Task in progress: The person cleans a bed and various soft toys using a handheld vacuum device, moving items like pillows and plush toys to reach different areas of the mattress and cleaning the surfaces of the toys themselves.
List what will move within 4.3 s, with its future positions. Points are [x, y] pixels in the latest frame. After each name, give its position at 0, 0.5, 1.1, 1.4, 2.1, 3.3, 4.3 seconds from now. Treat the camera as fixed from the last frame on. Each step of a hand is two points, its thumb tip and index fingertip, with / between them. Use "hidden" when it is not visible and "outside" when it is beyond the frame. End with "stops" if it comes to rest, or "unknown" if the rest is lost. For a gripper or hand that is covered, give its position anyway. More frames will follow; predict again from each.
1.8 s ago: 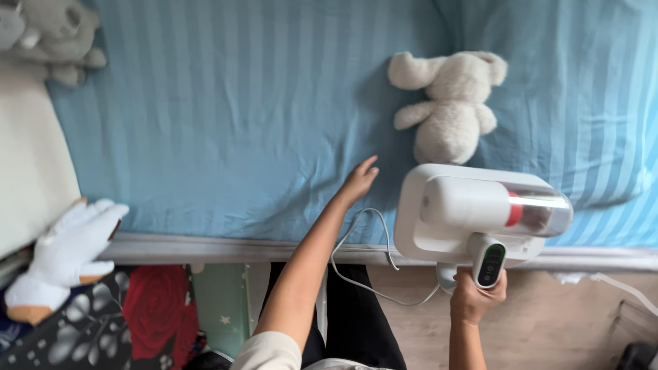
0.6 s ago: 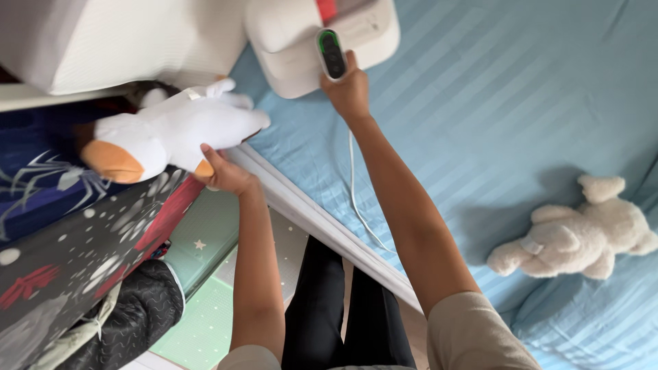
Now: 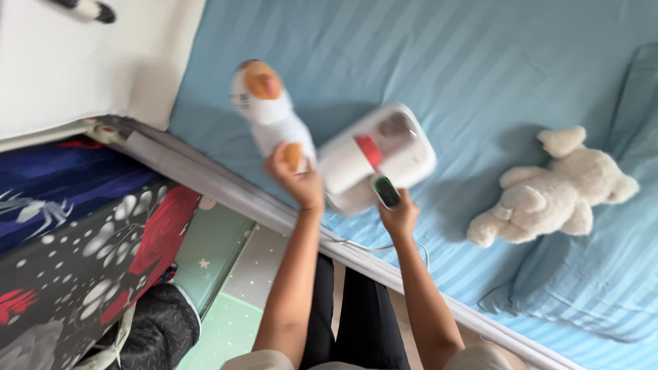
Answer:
white handheld mattress vacuum: [375, 159] [445, 201] [366, 81] [361, 80] [376, 130] [492, 218] [469, 64]
white calico cat plush: [272, 118] [327, 113] [336, 148] [338, 149] [331, 80] [438, 126] [394, 129]
left hand: [306, 159]/[283, 144] [304, 153]/[286, 147] [340, 181]/[338, 170] [335, 178]/[335, 167] [328, 172]/[328, 160] [390, 179]/[400, 162] [372, 171]/[370, 154]
right hand: [382, 200]/[393, 192] [449, 245]/[456, 239] [379, 121]/[389, 113] [371, 119]/[385, 109] [379, 172]/[387, 170] [474, 263]/[482, 264] [454, 105]/[463, 108]

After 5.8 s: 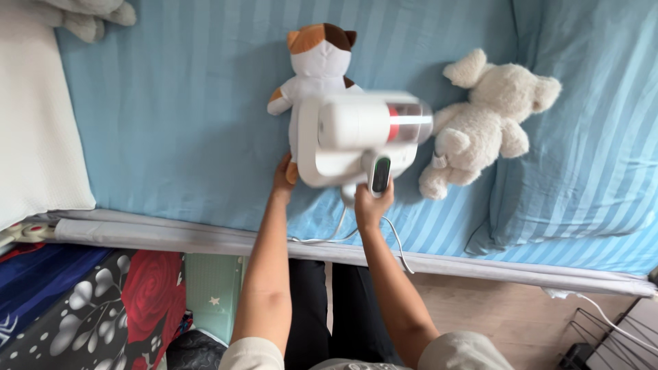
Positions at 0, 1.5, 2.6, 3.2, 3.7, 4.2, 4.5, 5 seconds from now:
white handheld mattress vacuum: [362, 139] [292, 117] [285, 146] [306, 158] [274, 91] [350, 118] [317, 122] [223, 5]
white calico cat plush: [314, 87] [502, 63] stops
grey koala plush with baby: [87, 15] hidden hidden [123, 16] [124, 35] [240, 96] [240, 76] [251, 109]
left hand: [297, 162]/[296, 150] [220, 188]/[217, 178] unknown
right hand: [364, 184]/[373, 173] [323, 154]/[324, 140] [305, 184]/[312, 179] [318, 195]/[324, 187] [281, 133]/[291, 131] [358, 160]/[367, 145] [342, 169]/[349, 152] [263, 32]/[265, 17]

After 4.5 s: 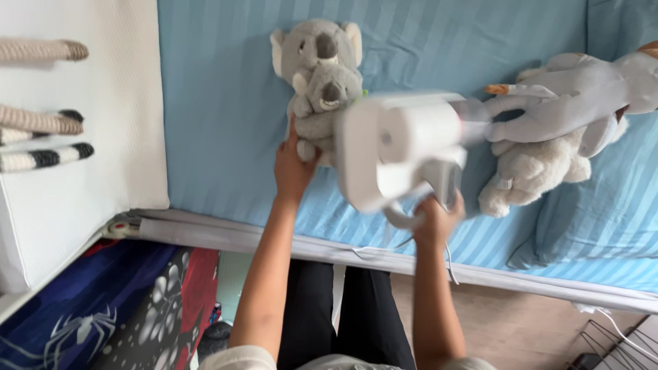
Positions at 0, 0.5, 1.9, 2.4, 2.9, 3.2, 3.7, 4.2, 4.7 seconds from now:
white handheld mattress vacuum: [406, 149] [339, 32] [354, 149] [448, 208] [429, 141] [397, 62] [399, 78] [459, 198] [443, 57]
grey koala plush with baby: [319, 90] [317, 121] [287, 116] [329, 111] [342, 92] [326, 115] [341, 136] [390, 110] [392, 131]
left hand: [321, 153]/[292, 120] [302, 158]/[290, 134] [277, 162]/[296, 162] [320, 180]/[306, 167] [329, 140]/[293, 120] [313, 124]/[287, 94] [339, 150]/[294, 118] [384, 175]/[368, 156] [388, 169]/[379, 155]
right hand: [429, 197]/[435, 181] [375, 62]/[376, 46] [383, 187]/[388, 166] [453, 253]/[460, 239] [443, 194]/[451, 170] [415, 97]/[423, 82] [421, 128]/[432, 102] [470, 251]/[476, 234] [452, 93]/[463, 82]

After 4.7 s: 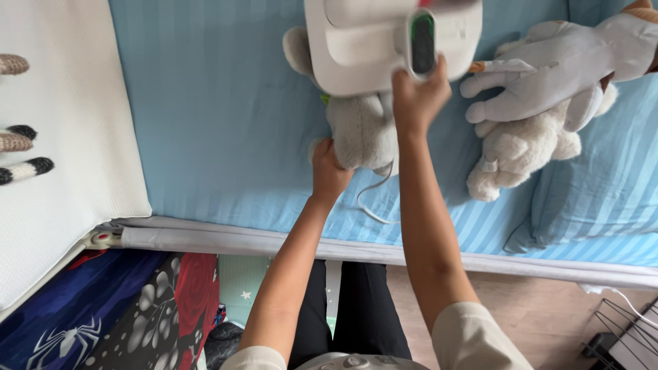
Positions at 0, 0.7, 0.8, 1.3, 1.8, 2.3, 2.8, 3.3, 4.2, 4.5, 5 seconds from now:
white handheld mattress vacuum: [393, 36] [453, 154] [451, 135] [433, 59] [434, 187] [441, 142] [433, 96] [463, 219] [325, 129] [252, 36] [230, 56]
grey koala plush with baby: [358, 118] [393, 89] [392, 85] [377, 131] [376, 95] [368, 76] [357, 134] [389, 94] [446, 0] stops
left hand: [357, 157]/[346, 143] [378, 160]/[372, 137] [381, 160]/[376, 148] [376, 165]/[367, 134] [366, 159]/[356, 128] [365, 157]/[359, 142] [354, 165]/[345, 140] [397, 147]/[383, 119] [163, 170]/[142, 163] [8, 165]/outside [38, 97]/outside
right hand: [406, 72]/[417, 60] [471, 206]/[481, 181] [467, 189]/[482, 165] [445, 100]/[453, 87] [441, 238]/[450, 221] [446, 186]/[455, 174] [442, 137]/[451, 125] [456, 268]/[465, 258] [338, 176]/[347, 166] [266, 83]/[278, 72] [251, 104]/[267, 81]

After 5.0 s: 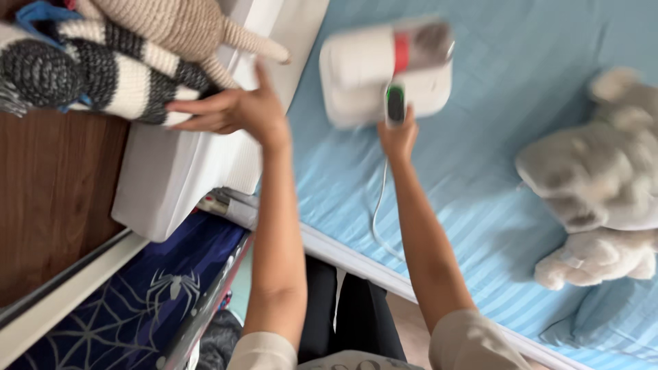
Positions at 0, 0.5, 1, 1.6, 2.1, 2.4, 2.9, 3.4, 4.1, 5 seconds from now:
white handheld mattress vacuum: [387, 72] [407, 162] [500, 82] [485, 186] [420, 93] [424, 135] [426, 223] [501, 246] [485, 177] [488, 159]
beige crocheted horse with red scarf: [170, 23] [298, 37] [419, 110] [402, 141] [390, 155] [387, 197] [369, 188] [450, 151] [466, 114] [405, 121]
black and white crocheted zebra: [118, 77] [217, 28] [381, 72] [340, 146] stops
left hand: [264, 62]/[175, 114] [286, 114]/[216, 102] [380, 135]/[342, 108] [370, 210]/[370, 193] [372, 212]/[372, 202] [335, 183]/[341, 184] [374, 163]/[372, 158] [438, 175]/[418, 147] [421, 198]/[420, 180] [414, 182]/[402, 164]
right hand: [383, 119]/[406, 105] [405, 201]/[414, 198] [486, 114]/[508, 112] [469, 234]/[485, 226] [427, 131]/[438, 124] [428, 181]/[437, 175] [423, 267]/[430, 268] [476, 285]/[487, 287] [471, 227]/[483, 224] [480, 203]/[491, 197]

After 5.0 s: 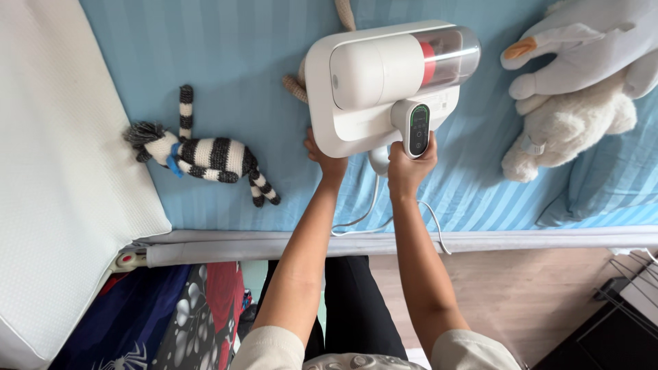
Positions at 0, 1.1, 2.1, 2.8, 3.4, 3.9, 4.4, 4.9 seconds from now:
white handheld mattress vacuum: [387, 87] [427, 138] [396, 107] [175, 84] [404, 129] [364, 100] [300, 63] [368, 133]
beige crocheted horse with red scarf: [306, 74] [321, 73] [512, 74] stops
black and white crocheted zebra: [214, 159] [214, 159] [227, 158] [229, 139] [269, 113] [278, 88] [279, 136] [279, 136]
left hand: [345, 135]/[325, 122] [299, 127]/[292, 114] [260, 149]/[216, 171] [291, 161]/[282, 150] [309, 131]/[299, 116] [323, 151]/[323, 144] [313, 162]/[310, 150] [283, 149]/[283, 134]
right hand: [399, 139]/[408, 127] [427, 187]/[435, 181] [405, 160]/[413, 151] [260, 69]/[265, 51] [416, 172]/[424, 163] [386, 155]/[393, 141] [323, 93]/[330, 80] [382, 184]/[388, 177]

